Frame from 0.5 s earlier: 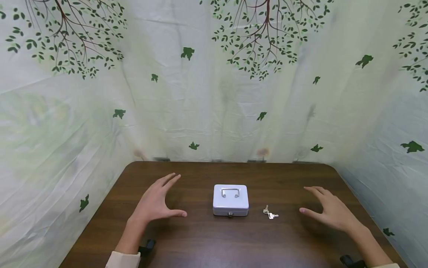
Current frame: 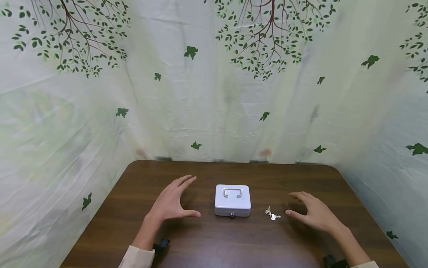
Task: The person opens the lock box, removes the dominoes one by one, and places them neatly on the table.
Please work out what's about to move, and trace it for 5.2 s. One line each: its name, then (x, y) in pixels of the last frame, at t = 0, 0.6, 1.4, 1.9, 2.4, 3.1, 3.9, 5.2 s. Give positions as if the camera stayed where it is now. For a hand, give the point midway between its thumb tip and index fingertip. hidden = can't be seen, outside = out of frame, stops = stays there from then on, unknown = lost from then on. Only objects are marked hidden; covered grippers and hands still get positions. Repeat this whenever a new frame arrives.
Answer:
small silver keys on a ring: (272, 214) (271, 214) (268, 212) (268, 213) (268, 212) (267, 209) (265, 207) (258, 205)
left hand: (192, 195) (205, 195) (211, 199) (216, 201) (217, 200) (217, 200) (217, 199) (218, 196)
right hand: (281, 202) (268, 204) (261, 212) (261, 213) (261, 214) (261, 208) (258, 208) (252, 208)

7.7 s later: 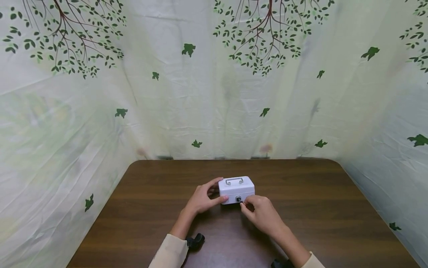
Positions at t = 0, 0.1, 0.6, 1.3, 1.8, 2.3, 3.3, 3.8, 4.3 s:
right hand: (237, 208) (237, 208) (235, 208) (233, 207) (233, 207) (232, 207) (230, 207) stops

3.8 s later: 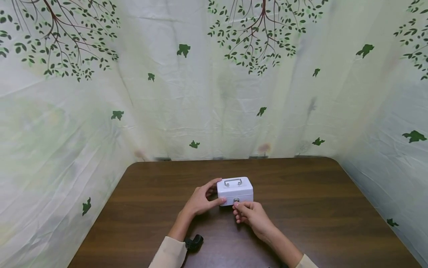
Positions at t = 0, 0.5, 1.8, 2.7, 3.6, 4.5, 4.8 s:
small silver keys on a ring: (236, 203) (236, 202) (235, 214) stops
right hand: (226, 206) (226, 206) (244, 200) (243, 197) (243, 200) (242, 193) (243, 193)

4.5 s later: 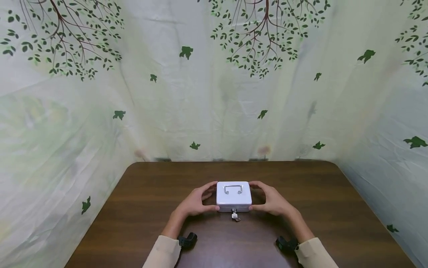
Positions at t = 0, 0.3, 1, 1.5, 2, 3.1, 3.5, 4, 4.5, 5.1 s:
left hand: (212, 194) (213, 194) (212, 194) (212, 193) (212, 192) (212, 189) (212, 188) (211, 186) (211, 183) (212, 180)
right hand: (242, 195) (243, 195) (244, 194) (244, 194) (244, 193) (244, 189) (244, 188) (243, 186) (243, 184) (242, 180)

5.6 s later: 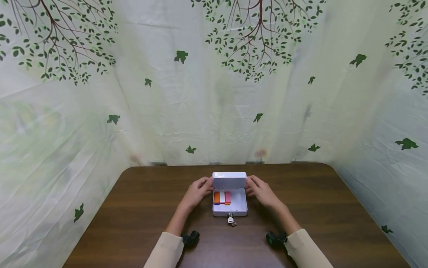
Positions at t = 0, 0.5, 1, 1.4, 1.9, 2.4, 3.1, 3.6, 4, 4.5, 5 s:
left hand: (208, 181) (208, 179) (208, 185) (210, 194) (211, 198) stops
right hand: (238, 180) (239, 180) (239, 180) (242, 182) (236, 189) (230, 192) (224, 197) (222, 199) (223, 201) stops

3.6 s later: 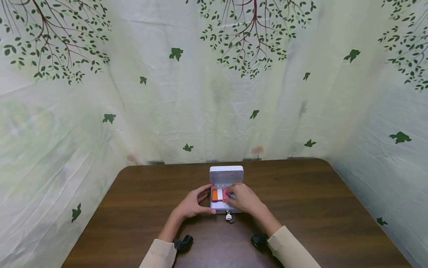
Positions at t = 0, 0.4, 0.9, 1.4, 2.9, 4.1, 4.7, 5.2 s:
pink domino: (225, 194) (225, 195) (225, 196) (227, 196) (241, 192) (253, 194) (253, 196) (252, 197)
right hand: (220, 196) (220, 198) (220, 200) (222, 200) (234, 192) (246, 194) stops

